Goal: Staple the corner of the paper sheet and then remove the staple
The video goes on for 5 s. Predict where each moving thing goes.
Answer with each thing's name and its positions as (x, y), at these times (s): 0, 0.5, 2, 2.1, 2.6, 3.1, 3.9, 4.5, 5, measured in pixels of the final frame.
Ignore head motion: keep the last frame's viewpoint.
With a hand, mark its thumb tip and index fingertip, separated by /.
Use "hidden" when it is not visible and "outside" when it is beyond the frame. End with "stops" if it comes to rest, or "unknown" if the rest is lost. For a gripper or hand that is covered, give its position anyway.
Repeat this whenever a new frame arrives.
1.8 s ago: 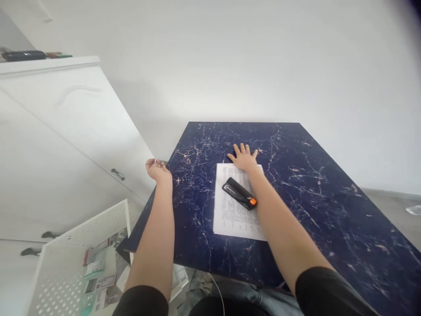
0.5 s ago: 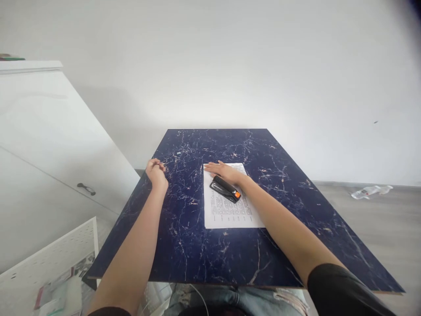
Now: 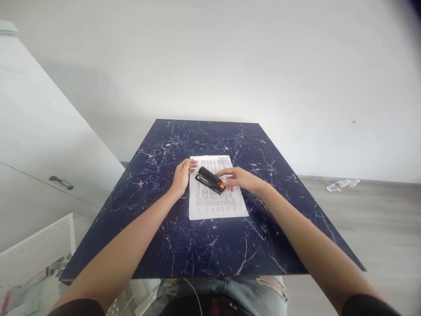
black stapler with orange button: (210, 181) (211, 180) (219, 182) (219, 181) (215, 182) stops
left hand: (190, 159)/(197, 165) (190, 159)/(195, 163) (212, 179)/(211, 177) (214, 183)/(214, 178) (166, 152)/(170, 163) (157, 154)/(163, 161) unknown
right hand: (219, 181)/(214, 178) (213, 191)/(210, 179) (215, 181)/(213, 174) (216, 181)/(213, 178) (262, 162)/(261, 163) (211, 149)/(207, 146) (180, 153)/(176, 153) (200, 164)/(200, 166) (226, 180)/(223, 183)

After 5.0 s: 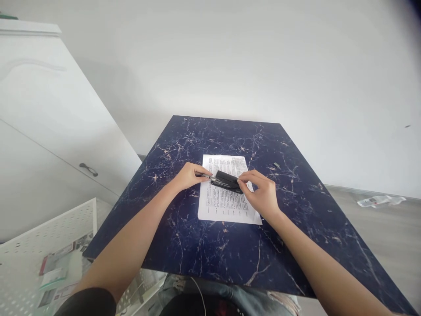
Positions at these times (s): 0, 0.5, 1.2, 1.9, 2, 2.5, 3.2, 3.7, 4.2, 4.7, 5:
black stapler with orange button: (227, 182) (227, 182) (227, 181) (229, 182) (230, 182) (229, 184) (225, 190) (231, 194) (265, 177) (262, 180) (260, 180)
printed white paper sheets: (228, 190) (228, 190) (228, 190) (228, 190) (228, 190) (228, 190) (226, 192) (224, 188) (222, 182) (223, 184) (226, 188)
left hand: (210, 180)/(213, 174) (210, 181)/(213, 175) (210, 181)/(215, 176) (207, 182)/(215, 174) (212, 180)/(219, 173) (217, 181)/(219, 176) (208, 168)/(206, 168) (203, 162)/(205, 158) (201, 159)/(210, 157) (202, 161)/(212, 159) (205, 164)/(214, 163)
right hand: (242, 181)/(238, 184) (240, 185)/(236, 189) (240, 186)/(236, 190) (239, 190)/(238, 180) (238, 191)/(238, 179) (235, 190)/(235, 178) (229, 192)/(224, 182) (243, 194)/(233, 184) (271, 179)/(265, 175) (264, 168)/(269, 183) (264, 167)/(267, 181)

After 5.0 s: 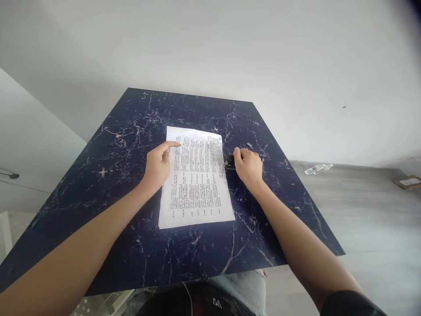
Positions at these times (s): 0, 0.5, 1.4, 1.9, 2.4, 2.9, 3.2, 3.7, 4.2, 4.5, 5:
black stapler with orange button: (233, 162) (228, 161) (224, 163) (235, 157) (236, 156) (192, 176) (206, 178) (254, 188) (257, 190) (230, 184) (130, 181)
printed white paper sheets: (196, 176) (198, 178) (199, 178) (198, 180) (198, 181) (200, 182) (214, 186) (253, 192) (255, 196) (229, 191) (132, 189)
left hand: (168, 150)/(180, 148) (171, 152)/(184, 149) (171, 152)/(183, 150) (171, 153)/(182, 149) (176, 158)/(180, 155) (171, 151)/(178, 152) (166, 148)/(173, 150) (164, 147)/(171, 150) (156, 146)/(162, 148) (113, 137)/(114, 141) outside/(10, 163)
right hand: (237, 149)/(240, 164) (234, 149)/(231, 160) (227, 152)/(226, 162) (243, 143)/(239, 157) (238, 162)/(239, 154) (192, 186)/(197, 181) (210, 190)/(210, 182) (259, 195)/(250, 168) (234, 161)/(235, 145) (209, 153)/(212, 140) (113, 147)/(127, 131)

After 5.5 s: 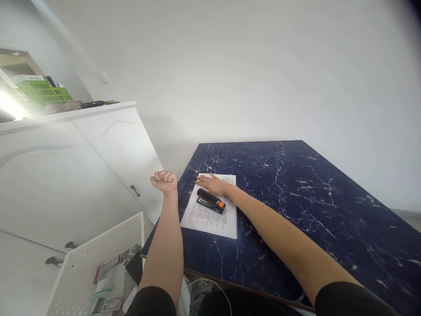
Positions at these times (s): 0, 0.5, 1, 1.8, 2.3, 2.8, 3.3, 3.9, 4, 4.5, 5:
black stapler with orange button: (210, 202) (267, 207) (267, 203) (259, 200) (261, 183) (263, 195) (263, 200) (269, 203) stops
printed white paper sheets: (212, 206) (267, 212) (267, 207) stops
left hand: (152, 173)/(161, 180) (185, 160)/(187, 175) (228, 171)/(230, 176) (230, 168)/(240, 175) (246, 176)/(251, 177) (235, 168)/(233, 167) (270, 201)/(267, 201) (212, 172)/(212, 172) (213, 173)/(210, 169) (211, 171)/(213, 169) (214, 170)/(216, 172)
right hand: (201, 189)/(194, 183) (246, 192)/(236, 184) (277, 175)/(269, 181) (262, 200)/(261, 199) (277, 189)/(260, 181) (270, 202)/(265, 196) (271, 201)/(264, 198) (297, 181)/(294, 179) (299, 181)/(295, 177) (300, 181)/(294, 178) (303, 180)/(294, 175)

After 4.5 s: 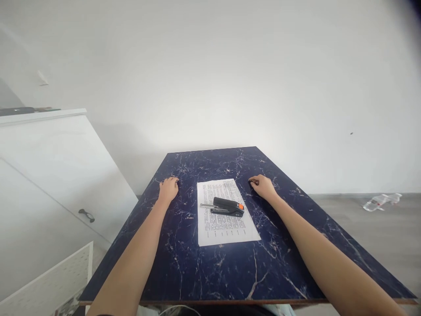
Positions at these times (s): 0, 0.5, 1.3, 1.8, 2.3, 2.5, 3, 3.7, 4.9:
left hand: (176, 183)/(179, 180) (178, 181)/(181, 183) (210, 206)/(210, 203) (210, 206)/(210, 204) (210, 207)/(209, 203) (209, 207)/(209, 203) (209, 207)/(209, 205) (211, 206)/(210, 204) (212, 205)/(215, 203)
right hand: (253, 183)/(249, 181) (255, 182)/(249, 178) (255, 183)/(249, 182) (255, 183)/(249, 182) (255, 183)/(249, 182) (255, 183)/(249, 182) (255, 183)/(249, 182) (255, 184)/(249, 182) (226, 216)/(226, 209)

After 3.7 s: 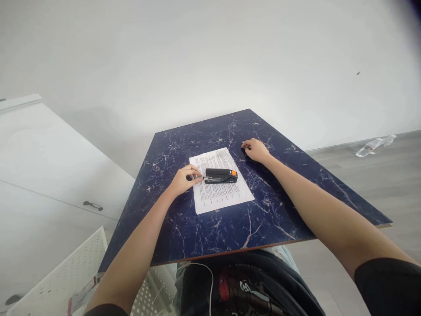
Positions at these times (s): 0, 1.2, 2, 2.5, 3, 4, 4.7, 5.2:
black stapler with orange button: (220, 176) (215, 176) (248, 148) (245, 150) (242, 154) (237, 164) (234, 164) (232, 164)
printed white paper sheets: (217, 181) (217, 181) (214, 187) (215, 190) (210, 188) (208, 181) stops
left hand: (203, 179)/(202, 177) (205, 177)/(208, 175) (195, 178)/(198, 169) (197, 174)/(196, 174) (197, 170)/(197, 168) (193, 167)/(196, 161) stops
right hand: (248, 149)/(242, 148) (219, 184)/(218, 178) (248, 151)/(249, 146) (248, 154)/(247, 149) (242, 157)/(239, 153) (230, 152)/(240, 164) (233, 153)/(237, 162) (230, 154)/(235, 163)

